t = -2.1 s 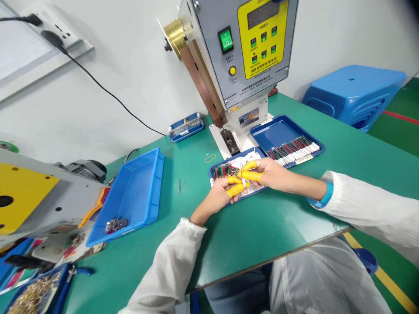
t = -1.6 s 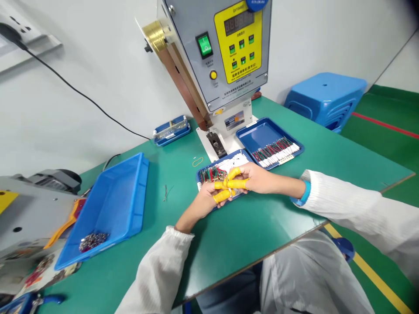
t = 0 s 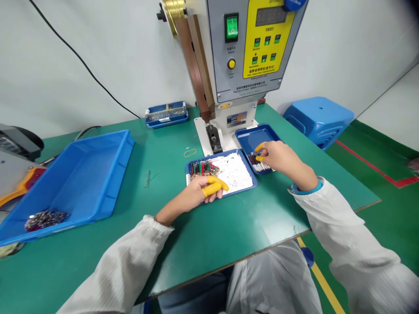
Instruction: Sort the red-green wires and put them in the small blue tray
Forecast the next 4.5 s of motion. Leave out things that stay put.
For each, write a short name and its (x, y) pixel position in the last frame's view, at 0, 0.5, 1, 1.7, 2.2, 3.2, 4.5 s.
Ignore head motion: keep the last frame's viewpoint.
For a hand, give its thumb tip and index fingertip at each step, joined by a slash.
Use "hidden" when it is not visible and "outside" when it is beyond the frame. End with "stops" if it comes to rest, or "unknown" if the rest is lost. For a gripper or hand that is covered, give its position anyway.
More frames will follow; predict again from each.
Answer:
left hand: (221, 186)/(224, 192) (194, 220)/(216, 225) (149, 245)/(173, 256) (210, 183)/(206, 187) (210, 184)/(212, 183) (221, 189)/(223, 195) (216, 194)/(208, 213)
right hand: (262, 158)/(257, 152) (257, 154)/(256, 149) (237, 167)/(236, 166) (219, 165)/(207, 157) (226, 164)/(216, 161) (214, 180)/(210, 170) (220, 192)/(231, 198)

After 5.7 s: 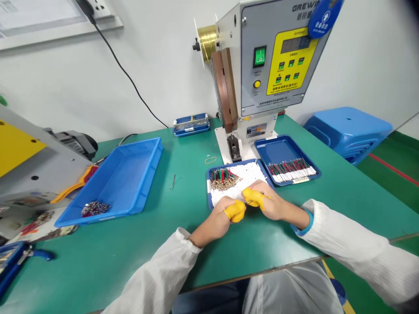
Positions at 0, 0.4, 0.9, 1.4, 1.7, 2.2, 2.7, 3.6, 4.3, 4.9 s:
short wire assembly with white sleeves: hidden (237, 186) (234, 185) (237, 182) (237, 182) (234, 178) (234, 181) (235, 178) stops
left hand: (244, 206)/(231, 221) (234, 193)/(232, 210) (233, 187)/(236, 200) (236, 187)/(233, 201) (235, 186)/(231, 200) (233, 188)/(228, 194) (228, 179)/(230, 190) (233, 177)/(232, 188) (231, 179)/(232, 190) (232, 180)/(233, 193)
right hand: (246, 194)/(260, 203) (246, 178)/(248, 187) (239, 188)/(238, 187) (239, 188)/(238, 186) (240, 185)/(238, 185) (255, 165)/(251, 161) (250, 182)/(240, 176) (247, 184)/(238, 180) (250, 167)/(251, 157) (254, 163)/(255, 157)

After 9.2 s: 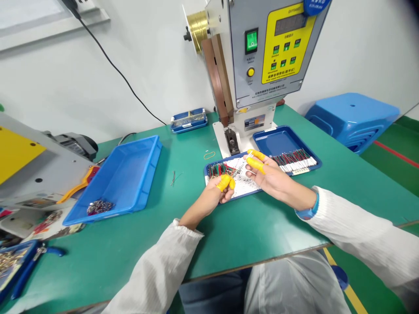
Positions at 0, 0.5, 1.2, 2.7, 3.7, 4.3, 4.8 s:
right hand: (249, 161)/(250, 153) (248, 161)/(250, 154) (247, 163)/(249, 155) (247, 163)/(249, 155) (237, 177)/(234, 167) (237, 175)/(237, 169) (237, 176)/(238, 171)

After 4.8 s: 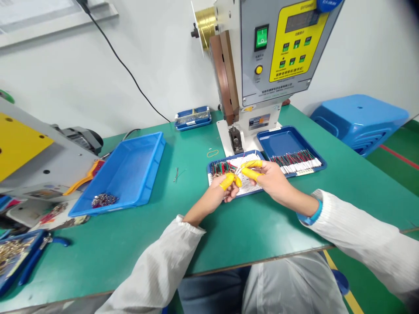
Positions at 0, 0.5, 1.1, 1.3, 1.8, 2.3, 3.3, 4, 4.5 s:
left hand: (234, 175)/(237, 186) (237, 178)/(237, 187) (238, 180)/(237, 190) (242, 183)/(240, 187) (233, 190)/(240, 184) (236, 187)/(239, 183) (234, 186)/(239, 178) (238, 181)/(238, 188) (244, 183)/(241, 191)
right hand: (241, 175)/(241, 170) (238, 180)/(240, 175) (237, 182)/(239, 179) (239, 178)/(240, 177) (237, 182)/(239, 179) (240, 179)/(240, 173) (239, 180)/(240, 175) (239, 180)/(237, 177) (241, 180)/(242, 181)

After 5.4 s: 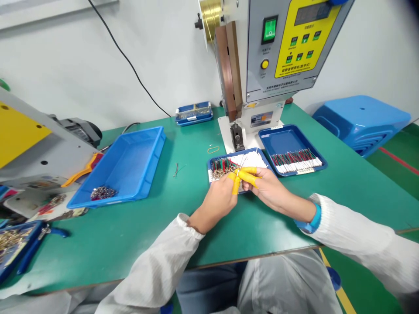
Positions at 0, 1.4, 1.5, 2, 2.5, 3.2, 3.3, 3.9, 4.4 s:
left hand: (234, 185)/(238, 188) (240, 183)/(241, 193) (240, 183)/(240, 196) (241, 181)/(241, 191) (239, 183)/(240, 195) (244, 185)/(242, 195) (242, 185)/(242, 192) (243, 187)/(245, 196) (244, 184)/(241, 195)
right hand: (241, 176)/(238, 175) (238, 178)/(238, 179) (239, 178)/(238, 179) (240, 178)/(235, 180) (239, 182)/(238, 183) (239, 183)/(242, 184) (238, 182)/(238, 181) (241, 181)/(244, 182) (246, 171)/(252, 173)

